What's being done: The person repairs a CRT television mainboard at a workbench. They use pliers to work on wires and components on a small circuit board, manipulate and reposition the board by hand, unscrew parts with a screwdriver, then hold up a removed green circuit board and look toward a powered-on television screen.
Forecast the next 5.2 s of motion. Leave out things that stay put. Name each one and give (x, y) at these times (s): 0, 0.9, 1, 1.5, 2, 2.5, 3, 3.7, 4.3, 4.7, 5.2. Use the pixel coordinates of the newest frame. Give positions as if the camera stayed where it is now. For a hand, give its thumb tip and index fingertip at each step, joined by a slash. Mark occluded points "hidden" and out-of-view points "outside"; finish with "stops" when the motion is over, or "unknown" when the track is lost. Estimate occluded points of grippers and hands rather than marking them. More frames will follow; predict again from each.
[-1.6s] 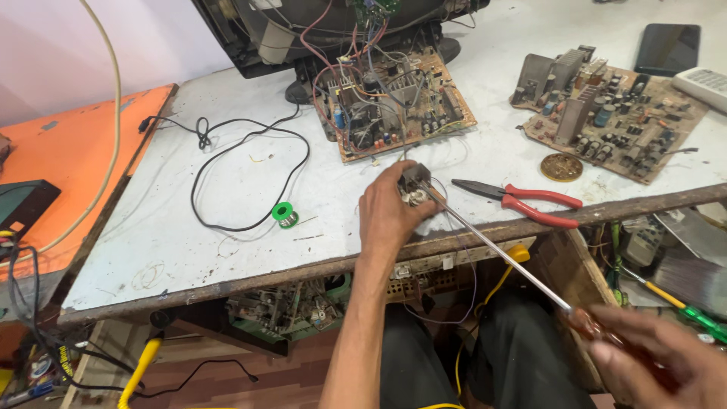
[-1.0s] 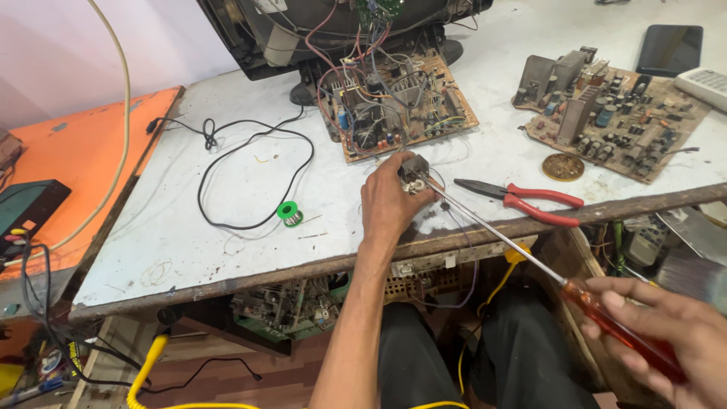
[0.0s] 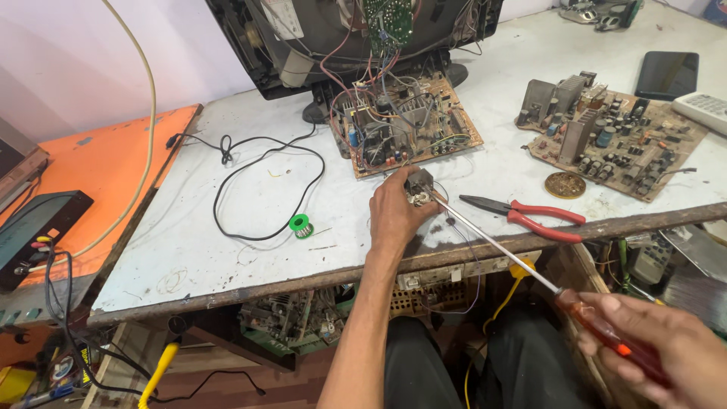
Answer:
right hand: (592, 317)/(591, 290) (593, 308)/(587, 286) (583, 333)/(587, 294) (577, 325)/(586, 287) (580, 331)/(591, 293) (575, 332)/(591, 293) (585, 324)/(594, 288) (578, 317)/(576, 296) (571, 337)/(574, 297) (582, 319)/(570, 306) (577, 326)/(576, 291)

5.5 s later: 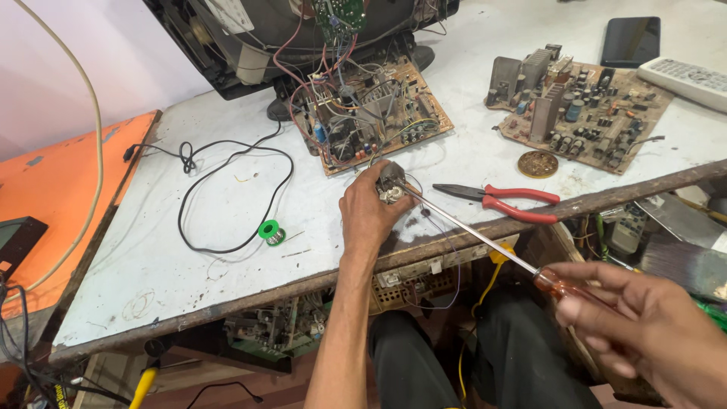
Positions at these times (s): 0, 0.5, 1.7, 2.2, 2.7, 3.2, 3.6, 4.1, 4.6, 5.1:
long red-handled screwdriver: (526, 266) (527, 261) (519, 275) (553, 187) (530, 147) (537, 152) stops
small green circuit board: (391, 184) (392, 184) (391, 183) (404, 192) (420, 215) (446, 228) (447, 230) (443, 227) (445, 236) (449, 243)
left hand: (418, 204)/(389, 165) (417, 202)/(388, 163) (416, 197)/(389, 163) (432, 212)/(393, 152) (445, 236)/(392, 165) (473, 239)/(390, 165) (468, 246)/(393, 176) (414, 241)/(430, 209) (405, 236)/(454, 200) (413, 248)/(439, 212)
right hand: (567, 306)/(552, 280) (575, 289)/(553, 283) (576, 291)/(553, 298) (590, 218)/(595, 186) (528, 185)/(537, 148) (475, 254)/(468, 195) (472, 254)/(477, 193) (463, 241)/(473, 186) (437, 309)/(421, 283) (449, 289)/(487, 209)

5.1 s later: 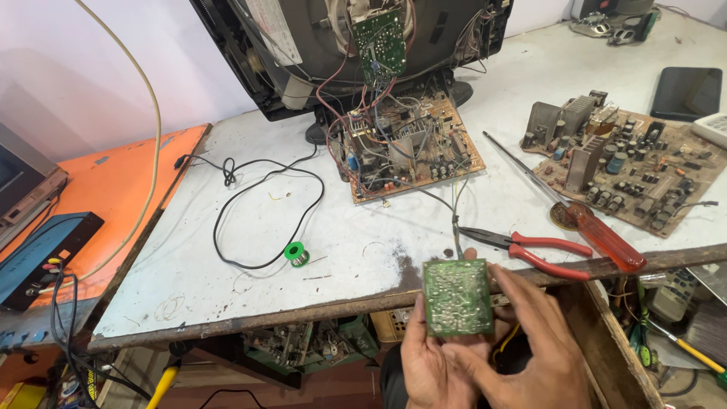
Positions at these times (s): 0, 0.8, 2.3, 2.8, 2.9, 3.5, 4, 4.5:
small green circuit board: (458, 298) (451, 285) (416, 258) (405, 257) (406, 258) (396, 258) (369, 259) (373, 260)
wide paintbrush: hidden hidden outside outside outside outside (701, 363) (693, 351)
left hand: (421, 297)/(452, 262) (438, 300)/(428, 270) (408, 289)/(386, 231) (392, 286)/(377, 234) (394, 285)/(377, 232) (384, 285)/(372, 234) (363, 277)/(350, 228) (368, 273)/(349, 225)
right hand: (453, 348)/(500, 268) (450, 331)/(473, 244) outside outside outside outside outside/(701, 385) outside

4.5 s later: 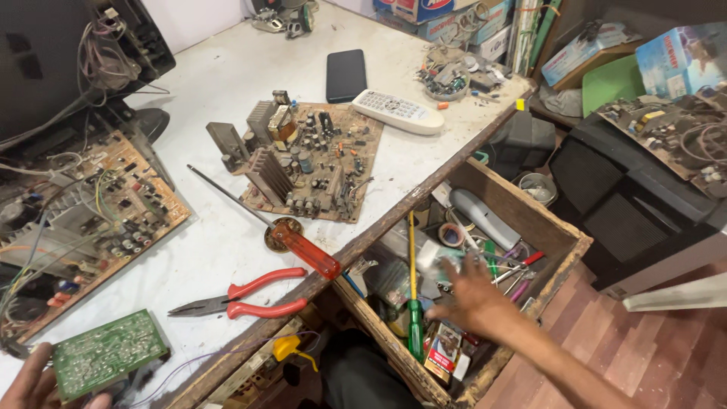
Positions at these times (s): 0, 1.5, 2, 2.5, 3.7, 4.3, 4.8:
clear plastic bag: (429, 257) (427, 273) (427, 273) (427, 273) hidden hidden hidden
small metal scraper blade: hidden hidden (501, 70) (486, 80) (140, 324) (124, 358) (126, 358)
right hand: (431, 315)/(447, 255) (477, 254)/(474, 243) (505, 66)/(517, 58) (493, 70)/(503, 62) (149, 334)/(144, 318) (142, 361)/(133, 350) (142, 359)/(134, 349)

